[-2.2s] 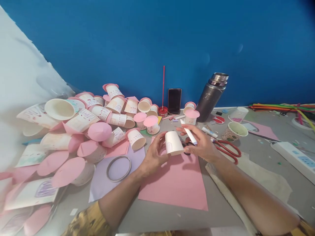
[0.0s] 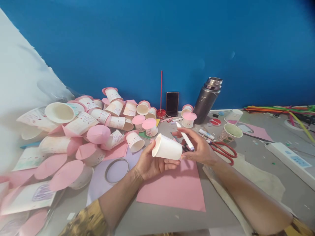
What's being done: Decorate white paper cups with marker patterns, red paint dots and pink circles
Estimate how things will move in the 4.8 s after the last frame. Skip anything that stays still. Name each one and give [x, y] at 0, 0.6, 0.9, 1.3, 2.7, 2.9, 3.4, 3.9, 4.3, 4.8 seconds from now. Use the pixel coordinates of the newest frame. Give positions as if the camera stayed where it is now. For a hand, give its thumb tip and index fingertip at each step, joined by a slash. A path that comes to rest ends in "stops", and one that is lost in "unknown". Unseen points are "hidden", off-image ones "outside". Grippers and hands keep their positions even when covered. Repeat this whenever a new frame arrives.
white paper cup with purple drawing: [167, 148] [171, 150] [173, 144] [169, 144] [172, 158] [173, 150] [169, 145] [167, 142] [168, 143] [169, 146]
white marker with purple end: [186, 137] [185, 140] [185, 137] [204, 134] [185, 144] [183, 142] [197, 138] [197, 143] [196, 143] [196, 139]
left hand: [157, 140]/[176, 147] [159, 139]/[175, 145] [173, 158]/[166, 133] [171, 155]/[165, 136] [157, 139]/[178, 146] [173, 165]/[168, 134] [164, 155]/[166, 134] [165, 155]/[164, 133] [166, 156]/[165, 134] [165, 159]/[165, 134]
right hand: [179, 158]/[177, 130] [176, 166]/[176, 134] [175, 159]/[177, 130] [203, 132]/[191, 129] [182, 176]/[175, 136] [179, 163]/[175, 135] [188, 143]/[185, 131] [188, 144]/[189, 144] [188, 143]/[188, 144] [190, 140]/[188, 139]

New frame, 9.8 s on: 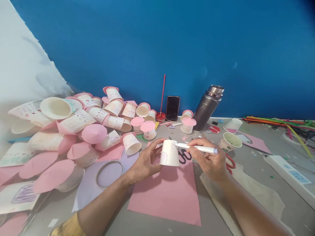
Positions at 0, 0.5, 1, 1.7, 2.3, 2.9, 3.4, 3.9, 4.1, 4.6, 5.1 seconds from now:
right hand: [191, 147]/[189, 149] [193, 146]/[190, 147] [193, 146]/[190, 147] [192, 148]/[190, 151] [188, 151]/[187, 152] [195, 146]/[193, 149] [190, 149]/[189, 151] [193, 145]/[192, 150] [195, 146]/[193, 149] [192, 147]/[190, 151] [196, 144]/[192, 143]

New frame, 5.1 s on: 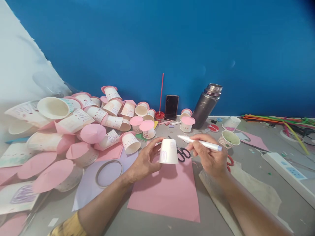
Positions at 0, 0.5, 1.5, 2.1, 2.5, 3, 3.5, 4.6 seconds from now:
white paper cup with purple drawing: [168, 151] [169, 156] [158, 150] [167, 162] [169, 150] [167, 146] stops
white marker with purple end: [199, 143] [178, 144] [187, 136] [180, 147] [183, 139] [198, 149] [193, 151] [193, 153]
left hand: [166, 165]/[167, 141] [164, 168]/[169, 143] [149, 139]/[169, 151] [160, 146]/[174, 159] [168, 163]/[165, 137] [166, 158]/[161, 136] stops
right hand: [194, 142]/[191, 141] [171, 173]/[171, 141] [182, 152]/[183, 133] [175, 181]/[172, 143] [174, 166]/[176, 135] [193, 150]/[187, 146] [187, 151]/[183, 150] [186, 153]/[183, 154]

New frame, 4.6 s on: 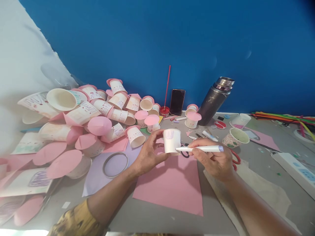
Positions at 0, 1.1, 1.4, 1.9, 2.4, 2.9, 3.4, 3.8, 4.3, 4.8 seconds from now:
white marker with purple end: [200, 149] [204, 144] [204, 146] [201, 149] [203, 145] [201, 147] [203, 144] [205, 144] [203, 146] [210, 136]
right hand: [193, 149]/[190, 149] [198, 143]/[194, 145] [197, 146]/[193, 146] [195, 148]/[190, 148] [196, 145]/[192, 147] [196, 146]/[192, 147] [197, 143]/[194, 147] [198, 143]/[194, 145] [196, 145]/[193, 149] [205, 136]/[199, 133]

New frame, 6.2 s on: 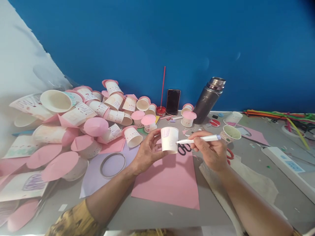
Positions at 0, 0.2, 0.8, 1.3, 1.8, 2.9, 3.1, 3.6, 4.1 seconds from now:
white paper cup with purple drawing: [169, 140] [170, 140] [169, 140] [170, 140] [170, 140] [173, 148] [174, 152] [176, 153] [165, 140]
white marker with purple end: [199, 140] [199, 140] [197, 142] [200, 140] [198, 140] [193, 134] [188, 138] [191, 137] [195, 141]
left hand: [171, 152]/[164, 131] [171, 153]/[164, 131] [171, 153]/[164, 132] [171, 153]/[163, 132] [171, 153]/[164, 132] [167, 159]/[168, 132] [167, 164]/[172, 134] [175, 168]/[172, 134] [166, 150]/[159, 131]
right hand: [195, 138]/[189, 140] [195, 139]/[188, 141] [192, 141]/[187, 144] [195, 138]/[189, 142] [194, 139]/[188, 143] [187, 135]/[185, 131] [183, 141]/[179, 137] [184, 139]/[183, 138] [190, 139]/[188, 139]

